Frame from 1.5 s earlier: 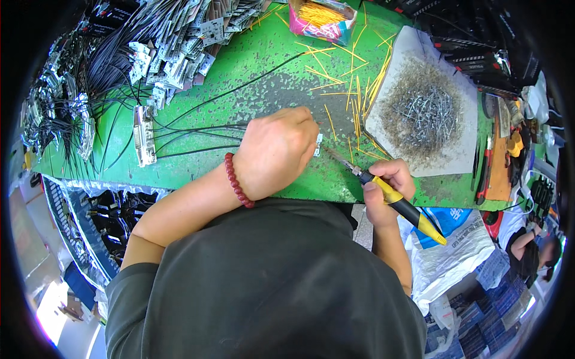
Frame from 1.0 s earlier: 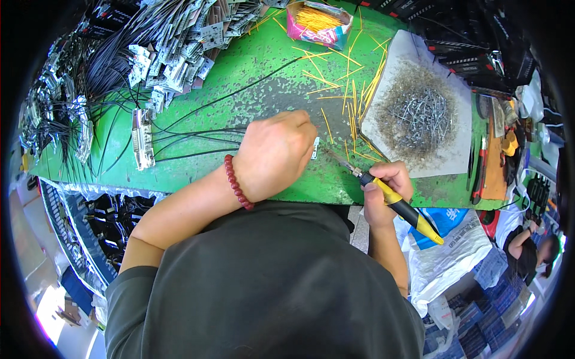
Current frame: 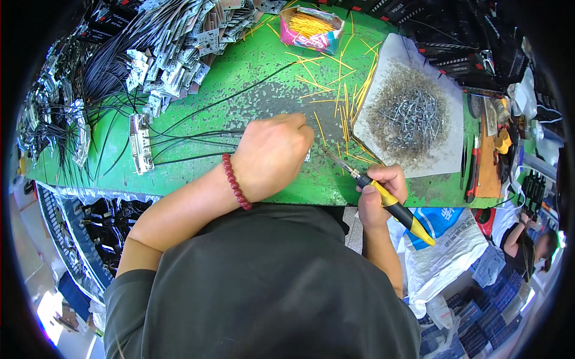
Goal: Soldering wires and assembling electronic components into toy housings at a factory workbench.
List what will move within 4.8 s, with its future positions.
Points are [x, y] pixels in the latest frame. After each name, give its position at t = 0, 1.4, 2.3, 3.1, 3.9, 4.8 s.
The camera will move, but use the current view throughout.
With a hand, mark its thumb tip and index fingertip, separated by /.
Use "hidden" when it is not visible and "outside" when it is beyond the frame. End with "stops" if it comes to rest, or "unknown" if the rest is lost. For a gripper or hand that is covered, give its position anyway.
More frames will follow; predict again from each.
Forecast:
black wire harness with light strips: [207, 144] [207, 141] [207, 140] [206, 140] [210, 140] [188, 141]
left hand: [303, 145]/[295, 145] [287, 167]/[301, 158] [290, 174]/[303, 155] [291, 174]/[303, 156] [288, 169]/[304, 154] [293, 111]/[291, 106]
right hand: [363, 186]/[373, 175] [362, 184]/[369, 174] [352, 190]/[363, 180] [370, 189]/[378, 178] [373, 185]/[381, 174] [376, 185]/[384, 173]

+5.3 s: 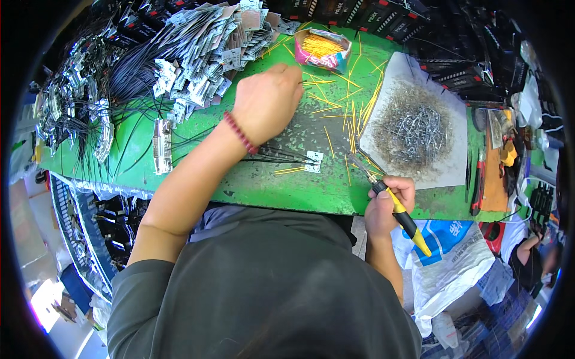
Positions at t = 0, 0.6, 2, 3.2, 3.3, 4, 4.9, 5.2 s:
yellow and black soldering iron: [395, 204] [364, 160] [364, 191] [359, 187] [358, 185] [327, 179] [442, 218] [444, 206]
black wire harness with light strips: [193, 143] [204, 153] [206, 158] [207, 160] [207, 160] [203, 162] [220, 150] [224, 150]
small white circuit board: [314, 162] [315, 161] [316, 156] [312, 160] [312, 160] [297, 170] [313, 162] [313, 162]
left hand: [300, 89]/[291, 86] [298, 155]/[298, 147] [305, 164]/[301, 159] [304, 172]/[300, 169] [304, 173]/[300, 170] [293, 189]/[290, 185] [296, 167]/[296, 165] [299, 169]/[301, 165]
right hand: [382, 191]/[389, 180] [334, 140]/[340, 119] [333, 172]/[348, 159] [331, 170]/[339, 154] [329, 169]/[338, 153] [316, 171]/[300, 156] [438, 202]/[437, 190] [436, 189]/[442, 183]

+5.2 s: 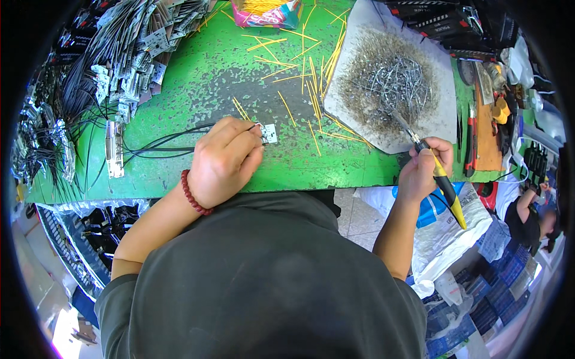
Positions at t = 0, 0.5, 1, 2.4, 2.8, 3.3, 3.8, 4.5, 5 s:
yellow and black soldering iron: [435, 168] [433, 159] [386, 184] [356, 187] [356, 187] [356, 186] [354, 183] [356, 184] [342, 140]
left hand: [257, 144]/[257, 140] [258, 142]/[254, 141] [260, 142]/[258, 141] [262, 141]/[261, 136] [261, 142]/[260, 137] [262, 140]/[257, 140] [266, 138]/[258, 137] stops
right hand: [424, 149]/[429, 141] [420, 138]/[425, 131] [373, 174]/[379, 161] [329, 180]/[343, 164] [329, 179]/[342, 165] [330, 178]/[344, 165] [327, 175]/[339, 161] [325, 173]/[339, 158] [305, 120]/[313, 95]

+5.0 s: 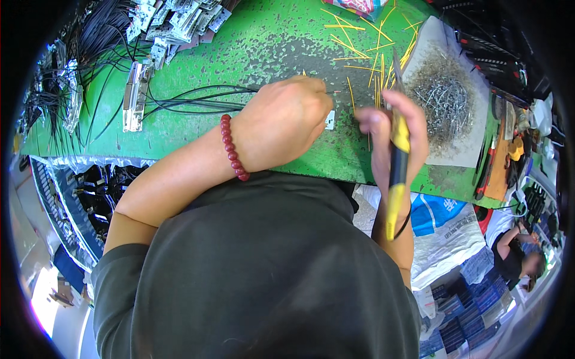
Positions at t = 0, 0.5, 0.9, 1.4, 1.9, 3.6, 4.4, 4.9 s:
yellow and black soldering iron: [399, 144] [382, 136] [380, 154] [379, 151] [373, 148] [399, 188] [398, 186] [395, 183]
right hand: [367, 114]/[382, 93] [351, 109]/[366, 87] [347, 127]/[367, 109] [347, 124]/[365, 105] [348, 120]/[359, 100] [381, 176]/[392, 161] [378, 172]/[386, 159] [374, 166]/[381, 156]

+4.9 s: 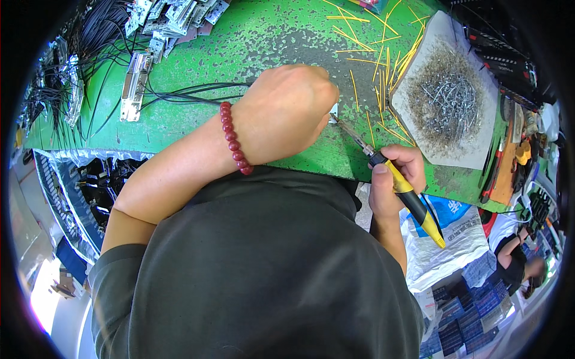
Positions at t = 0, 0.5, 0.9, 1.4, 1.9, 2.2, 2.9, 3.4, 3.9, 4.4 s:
yellow and black soldering iron: [399, 182] [405, 183] [400, 172] [402, 171] [413, 163] [417, 155] [414, 151] [407, 175] [537, 242] [427, 208]
black wire harness with light strips: [203, 92] [203, 93] [202, 94] [175, 95] stops
left hand: [320, 108]/[310, 108] [319, 108]/[309, 108] [318, 110]/[310, 110] [361, 30]/[350, 21] outside unknown
right hand: [376, 163]/[385, 153] [386, 170]/[396, 155] [376, 163]/[389, 135] [389, 136]/[398, 125] [407, 132]/[411, 118] [405, 132]/[417, 118] [396, 139]/[411, 127] [408, 134]/[416, 120] unknown

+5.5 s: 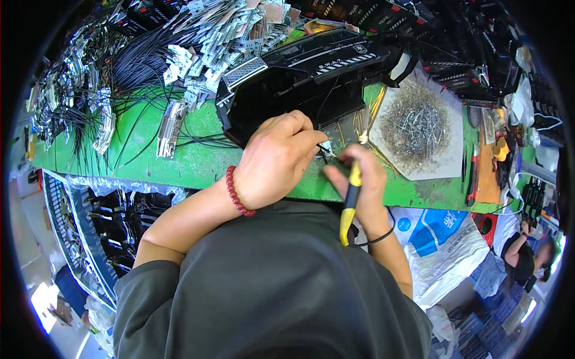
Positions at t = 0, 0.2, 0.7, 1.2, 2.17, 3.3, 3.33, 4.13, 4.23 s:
yellow and black soldering iron: [355, 175] [348, 167] [357, 170] [351, 172] [375, 179] [371, 183] [375, 182] [368, 176] [376, 175]
left hand: [310, 149]/[322, 139] [308, 154]/[316, 145] [312, 160]/[315, 152] [319, 159]/[322, 152] [323, 154]/[319, 152] stops
right hand: [336, 161]/[349, 149] [338, 160]/[341, 149] [337, 160]/[344, 148] [330, 166]/[336, 150] [344, 162]/[363, 147] [344, 160]/[355, 148] [346, 160]/[358, 148] [338, 159]/[356, 143] [348, 157]/[366, 142]

